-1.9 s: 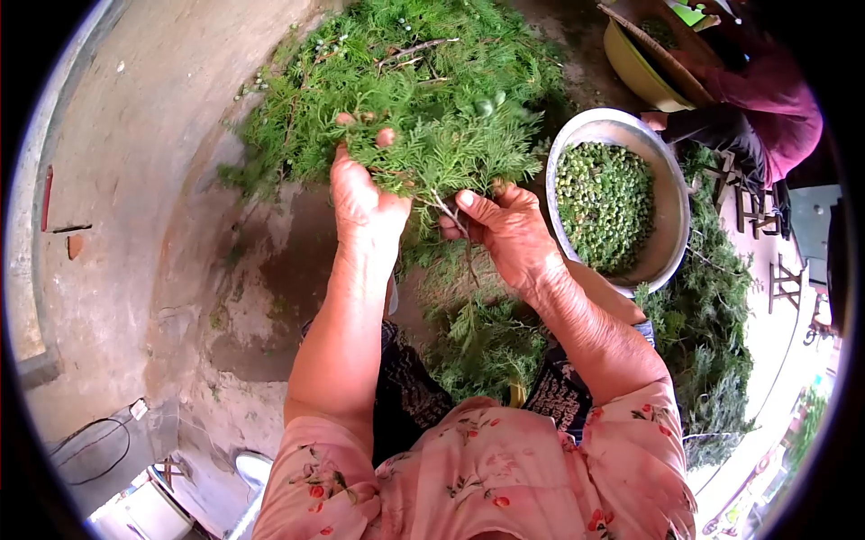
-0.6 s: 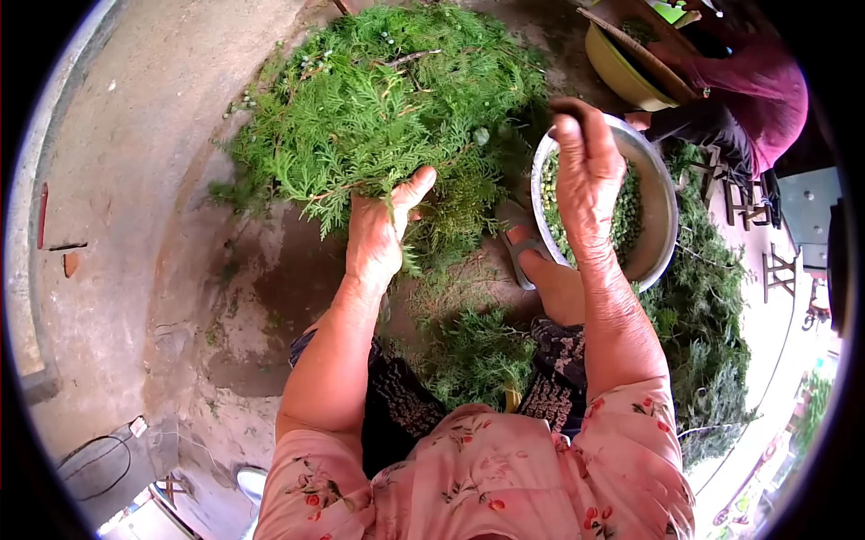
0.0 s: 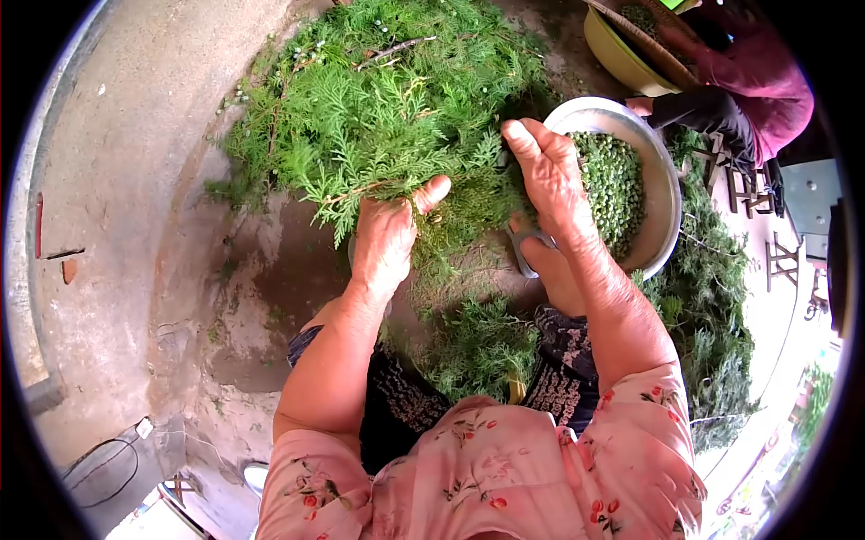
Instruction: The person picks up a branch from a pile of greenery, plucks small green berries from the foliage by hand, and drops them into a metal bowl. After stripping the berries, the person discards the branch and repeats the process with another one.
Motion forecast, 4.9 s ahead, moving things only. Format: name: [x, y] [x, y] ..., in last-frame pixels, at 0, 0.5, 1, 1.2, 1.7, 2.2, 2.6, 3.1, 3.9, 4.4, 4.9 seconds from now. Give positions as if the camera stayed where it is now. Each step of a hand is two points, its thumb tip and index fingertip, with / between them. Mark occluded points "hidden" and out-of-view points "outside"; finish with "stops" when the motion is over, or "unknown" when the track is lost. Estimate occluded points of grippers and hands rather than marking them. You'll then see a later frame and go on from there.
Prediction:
large forked cypress branch: [403, 165] [426, 166] [397, 155] [380, 159] [359, 159] [374, 151] [347, 150] [380, 128] [714, 261] hidden hidden
left hand: [443, 180]/[431, 169] [466, 195]/[458, 186] [366, 143]/[401, 144] [343, 138]/[388, 135] [316, 143]/[336, 145] [347, 144]/[372, 141] [416, 160]/[380, 129] [334, 148]/[313, 137] [330, 164]/[330, 159] [278, 185]/[278, 184] [262, 187]/[265, 184]
right hand: [498, 129]/[502, 140] [536, 112]/[553, 127] [668, 152]/[665, 144] [672, 160]/[672, 159] [467, 260]/[443, 216] [439, 206]/[438, 207] [436, 197]/[454, 195] [446, 201]/[449, 222] [734, 284]/[729, 287] [486, 218]/[486, 223] [391, 202]/[392, 202]

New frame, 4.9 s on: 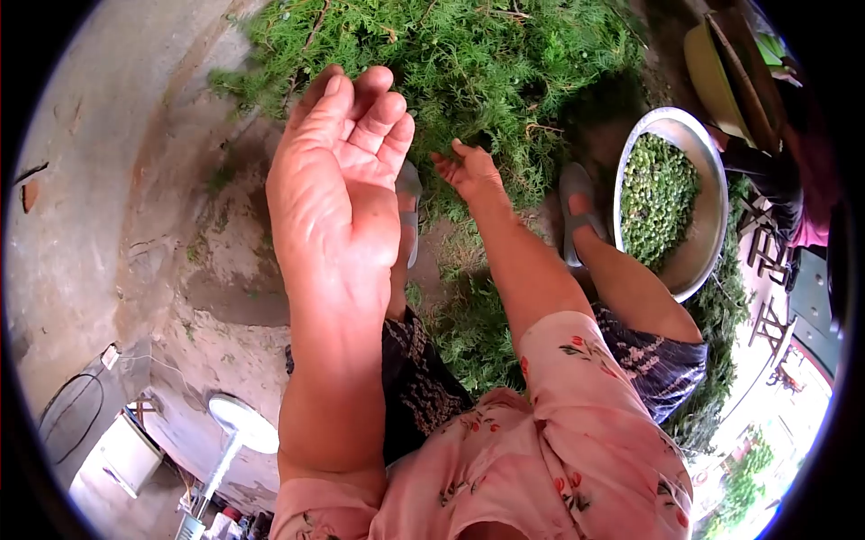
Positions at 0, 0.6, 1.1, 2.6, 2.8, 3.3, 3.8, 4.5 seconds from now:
small cypress sprig: hidden [507, 148] [471, 304] hidden hidden hidden hidden hidden
leafy cypress branch with berries: hidden hidden hidden [496, 179] [496, 179] [516, 149] [452, 121] [618, 167]
left hand: [337, 84]/[343, 81] [376, 94]/[375, 82] [388, 87]/[369, 55] [400, 71]/[412, 58] [388, 67]/[397, 56] [364, 69]/[375, 58] [431, 39]/[423, 31] [580, 155]/[581, 102]
right hand: [456, 143]/[456, 143] [493, 180]/[482, 188] [480, 288]/[484, 270] [528, 159]/[538, 146] [520, 150]/[529, 156] [610, 119]/[614, 125] [568, 235]/[571, 208] [722, 143]/[716, 114]

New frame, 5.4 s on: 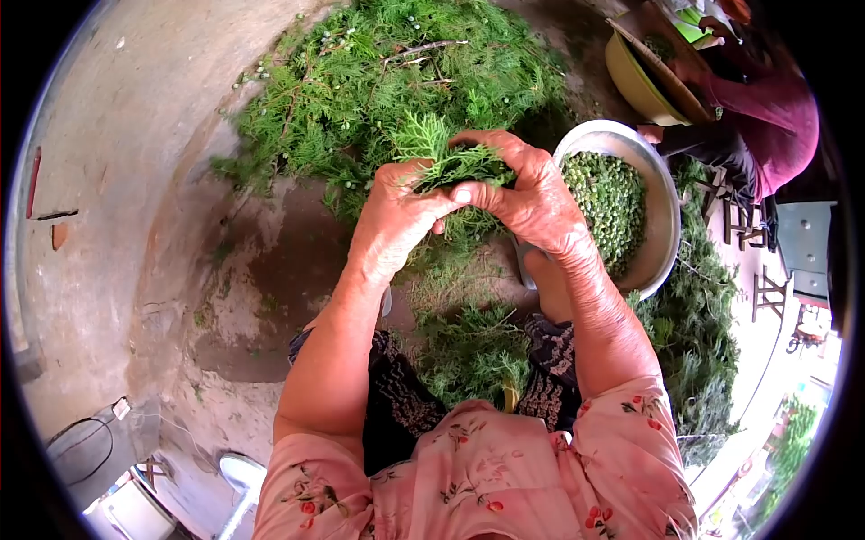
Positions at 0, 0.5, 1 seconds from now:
right hand: [454, 195]/[461, 139] [459, 177]/[458, 159] [501, 120]/[485, 131]

